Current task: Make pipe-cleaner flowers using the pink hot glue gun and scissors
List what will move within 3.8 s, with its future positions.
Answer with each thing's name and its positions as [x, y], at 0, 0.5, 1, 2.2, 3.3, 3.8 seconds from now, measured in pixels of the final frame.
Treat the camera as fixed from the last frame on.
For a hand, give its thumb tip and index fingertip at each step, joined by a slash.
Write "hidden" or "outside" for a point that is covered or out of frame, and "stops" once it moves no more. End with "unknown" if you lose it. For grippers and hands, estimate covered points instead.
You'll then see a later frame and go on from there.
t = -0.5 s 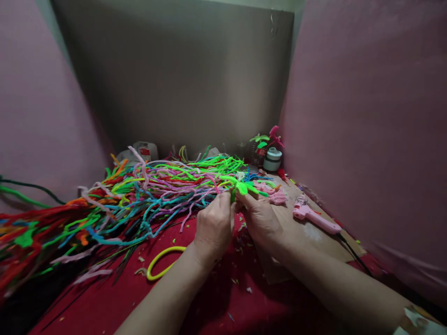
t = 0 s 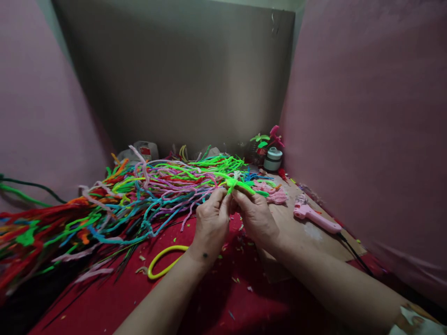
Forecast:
green pipe-cleaner flower: [234, 183] [235, 184] [241, 188] [236, 185] [244, 178] [236, 184]
small clear tape roll: hidden [238, 207] hidden [242, 206] [246, 198] [241, 203]
left hand: [235, 196]/[237, 205] [238, 192]/[234, 201] [235, 203]/[235, 207] [236, 198]/[235, 212] [197, 175]/[204, 183] [147, 171]/[143, 181]
right hand: [233, 191]/[232, 197] [234, 190]/[227, 191] [235, 191]/[236, 198] [237, 193]/[237, 202] [243, 186]/[246, 191] [238, 191]/[242, 199]

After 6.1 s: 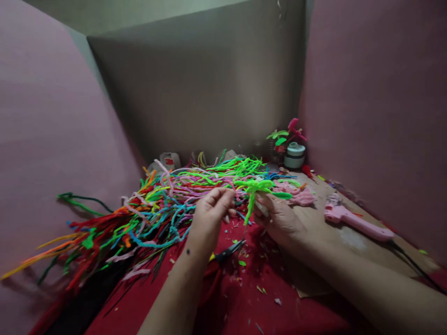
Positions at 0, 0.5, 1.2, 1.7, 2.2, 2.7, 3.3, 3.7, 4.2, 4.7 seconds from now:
left hand: [234, 192]/[235, 196] [243, 207]/[247, 206] [255, 201]/[249, 208] [258, 205]/[252, 213] [253, 207]/[253, 206] [250, 204]/[252, 211] [258, 201]/[254, 211] [249, 203]/[251, 212] [252, 198]/[249, 210] [255, 201]/[256, 208]
right hand: [257, 195]/[261, 203] [251, 199]/[248, 200] [252, 198]/[253, 203] [256, 197]/[256, 202] [256, 197]/[255, 200] [253, 198]/[254, 200] [255, 196]/[255, 202] [256, 194]/[257, 204] [252, 199]/[250, 197] [254, 197]/[252, 208]

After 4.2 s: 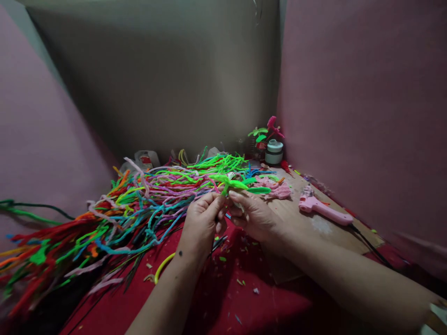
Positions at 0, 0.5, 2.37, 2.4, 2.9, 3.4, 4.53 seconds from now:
green pipe-cleaner flower: [228, 183] [230, 184] [234, 188] [233, 188] [241, 179] [232, 187] [230, 189]
left hand: [228, 195]/[225, 207] [231, 198]/[233, 204] [240, 203]/[241, 200] [240, 202]/[242, 204] [215, 190]/[215, 197] [234, 198]/[232, 201] [236, 203]/[240, 202]
right hand: [229, 196]/[227, 194] [231, 194]/[230, 204] [234, 193]/[236, 210] [233, 194]/[237, 211] [246, 186]/[237, 183] [240, 190]/[236, 190] unknown

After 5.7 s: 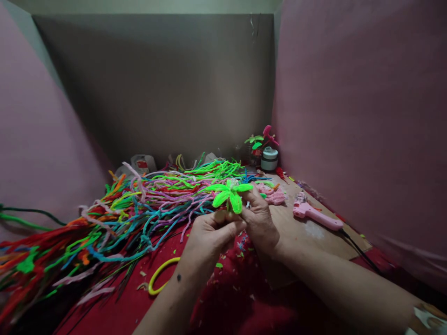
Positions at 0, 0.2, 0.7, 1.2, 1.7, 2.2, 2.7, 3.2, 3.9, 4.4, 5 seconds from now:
small clear tape roll: hidden hidden hidden hidden [234, 214] hidden hidden hidden [237, 221] stops
left hand: [241, 217]/[237, 226] [225, 205]/[220, 201] [226, 212]/[231, 216] unknown
right hand: [230, 200]/[227, 199] [230, 196]/[233, 202] [225, 203]/[223, 202] [224, 200]/[226, 207] [225, 201]/[225, 206] [226, 201]/[227, 207] [226, 203]/[229, 206] [226, 201]/[225, 204] [229, 201]/[228, 207] [227, 202]/[229, 210] [225, 208]/[225, 205]

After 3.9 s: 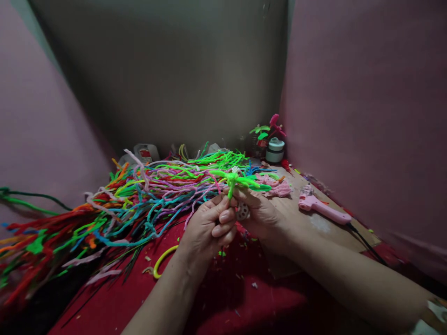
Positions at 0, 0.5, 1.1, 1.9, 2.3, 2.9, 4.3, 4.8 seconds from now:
green pipe-cleaner flower: [233, 180] [232, 183] [228, 181] [233, 184] [231, 191] [225, 198] [223, 207] [222, 208]
red and yellow handled scissors: [166, 262] [166, 262] [166, 262] [166, 262] [166, 262] [197, 257] [205, 277] [209, 269]
small clear tape roll: [242, 211] [244, 211] [245, 211] hidden hidden [242, 216] [241, 220] [240, 221]
left hand: [232, 198]/[235, 204] [230, 200]/[230, 211] [230, 196]/[225, 209] [232, 198]/[234, 203] [235, 204]/[234, 221] [189, 253]/[186, 253] [223, 281]/[225, 289] [229, 270]/[230, 277]
right hand: [234, 190]/[233, 197] [231, 192]/[233, 200] [229, 197]/[230, 195] [231, 196]/[235, 196] [230, 201]/[233, 203] [227, 205]/[238, 207] [229, 211]/[233, 212] [229, 212]/[232, 212]

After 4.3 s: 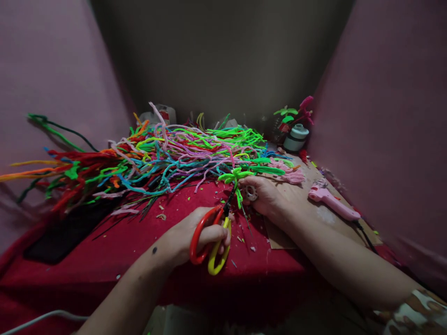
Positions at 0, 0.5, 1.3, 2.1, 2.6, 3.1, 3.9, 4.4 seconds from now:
green pipe-cleaner flower: [235, 178] [235, 178] [236, 177] [225, 180] stops
red and yellow handled scissors: [221, 223] [223, 219] [227, 219] [185, 211] stops
small clear tape roll: [250, 193] [249, 194] [251, 193] [244, 205] [232, 204] [231, 205] [235, 209] [236, 207]
left hand: [229, 235]/[230, 241] [235, 229]/[234, 235] [241, 222]/[236, 236] [222, 204]/[218, 206] [215, 194]/[211, 208] [182, 191]/[179, 203] [167, 196]/[162, 207] [157, 196]/[151, 204]
right hand: [240, 183]/[244, 185] [240, 183]/[243, 184] [242, 185]/[246, 187] [230, 200]/[236, 205] [229, 219]/[220, 202] [221, 212]/[211, 213] [233, 196]/[219, 209] [232, 195]/[222, 206]

